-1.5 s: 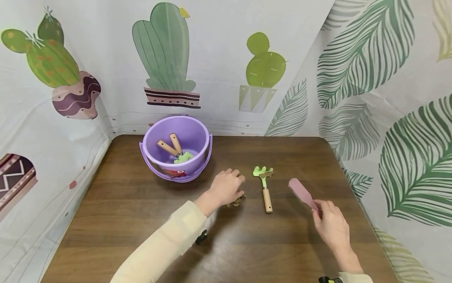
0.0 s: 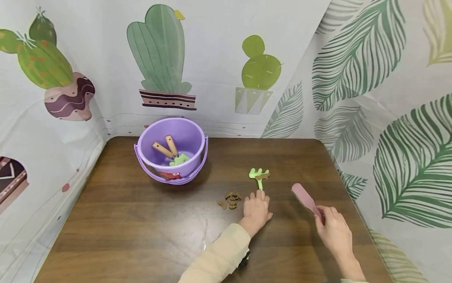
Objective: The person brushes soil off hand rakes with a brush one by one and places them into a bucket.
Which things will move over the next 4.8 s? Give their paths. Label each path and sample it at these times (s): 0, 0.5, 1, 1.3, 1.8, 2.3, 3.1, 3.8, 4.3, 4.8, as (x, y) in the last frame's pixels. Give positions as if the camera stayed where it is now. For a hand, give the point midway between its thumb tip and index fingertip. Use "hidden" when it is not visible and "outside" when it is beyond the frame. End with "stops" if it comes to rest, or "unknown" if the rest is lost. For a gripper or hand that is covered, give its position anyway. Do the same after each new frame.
green hand rake with wooden handle: (261, 188) (257, 188) (255, 187) (255, 187) (253, 186) (254, 186) (242, 183) (229, 185) (217, 188) (212, 193)
pink brush: (307, 201) (308, 202) (307, 204) (307, 203) (307, 205) (306, 204) (297, 199) (284, 192) (269, 187) (253, 188)
left hand: (271, 208) (263, 204) (253, 194) (251, 196) (252, 195) (249, 196) (234, 192) (220, 195) (208, 199) (202, 204)
right hand: (320, 214) (320, 215) (319, 216) (319, 216) (320, 216) (318, 215) (310, 211) (296, 203) (281, 197) (267, 196)

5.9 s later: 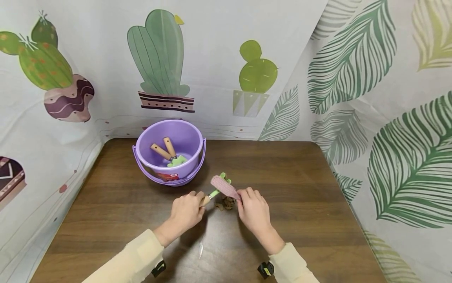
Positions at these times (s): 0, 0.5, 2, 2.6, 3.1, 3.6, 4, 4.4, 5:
right hand: (240, 197) (239, 201) (243, 203) (239, 201) (243, 204) (247, 206) (241, 202) (239, 199) (244, 204)

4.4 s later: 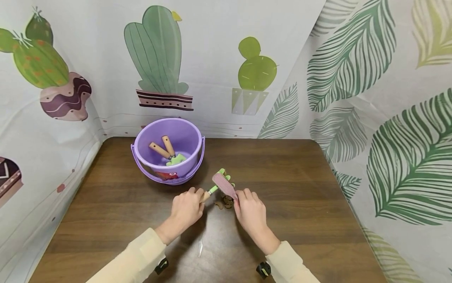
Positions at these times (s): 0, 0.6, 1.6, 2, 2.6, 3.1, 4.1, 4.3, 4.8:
pink brush: (227, 188) (231, 192) (228, 189) (228, 189) (233, 194) (240, 196) (248, 188) stops
right hand: (238, 197) (243, 203) (240, 198) (240, 199) (246, 203) (253, 206) (260, 199) stops

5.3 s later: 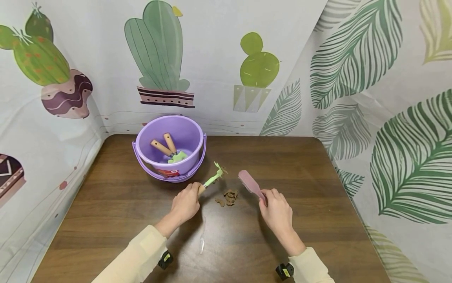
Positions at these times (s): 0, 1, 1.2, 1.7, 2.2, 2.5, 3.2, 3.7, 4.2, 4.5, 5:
pink brush: (253, 186) (253, 184) (252, 183) (249, 183) (247, 183) (244, 183) (232, 185) (231, 185) (235, 185) (241, 184) (241, 183)
right hand: (264, 197) (263, 195) (263, 194) (261, 193) (259, 192) (257, 190) (246, 189) (245, 189) (249, 190) (254, 189) (255, 187)

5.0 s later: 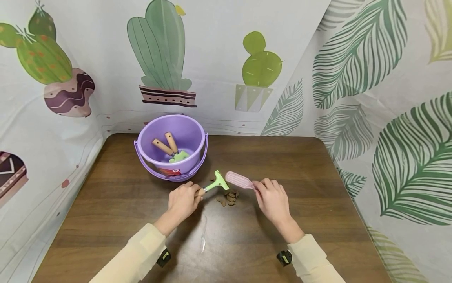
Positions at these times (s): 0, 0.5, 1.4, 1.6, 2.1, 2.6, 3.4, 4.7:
green hand rake with wooden handle: (208, 188) (210, 189) (208, 189) (207, 189) (205, 190) (205, 188) (203, 189) (195, 175)
pink brush: (243, 182) (230, 187) (246, 184) (246, 182) (240, 185) (239, 187) (250, 186) (259, 186)
left hand: (202, 196) (205, 196) (201, 197) (201, 197) (199, 198) (200, 196) (197, 195) (186, 179)
right hand: (257, 187) (245, 190) (259, 189) (259, 188) (253, 190) (254, 192) (264, 192) (273, 192)

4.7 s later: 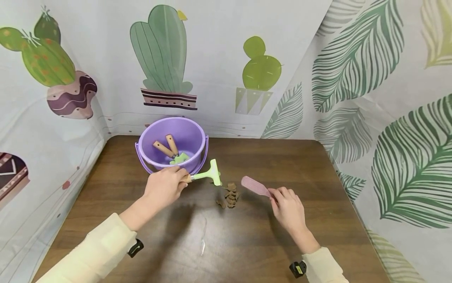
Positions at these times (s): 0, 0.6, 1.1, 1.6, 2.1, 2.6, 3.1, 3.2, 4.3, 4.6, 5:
green hand rake with wooden handle: (196, 177) (188, 160) (181, 148) (174, 138) (172, 134) (169, 134) (173, 137) (178, 150) (176, 159) stops
pink brush: (259, 188) (260, 188) (260, 188) (261, 188) (261, 188) (262, 187) (263, 186) (263, 186) (267, 186) (268, 185) (270, 184)
left hand: (186, 181) (179, 163) (173, 153) (166, 142) (165, 136) (163, 135) (167, 138) (166, 139) (167, 143) (168, 146) (171, 149)
right hand: (272, 195) (273, 195) (274, 195) (274, 195) (275, 195) (275, 194) (276, 194) (277, 194) (280, 194) stops

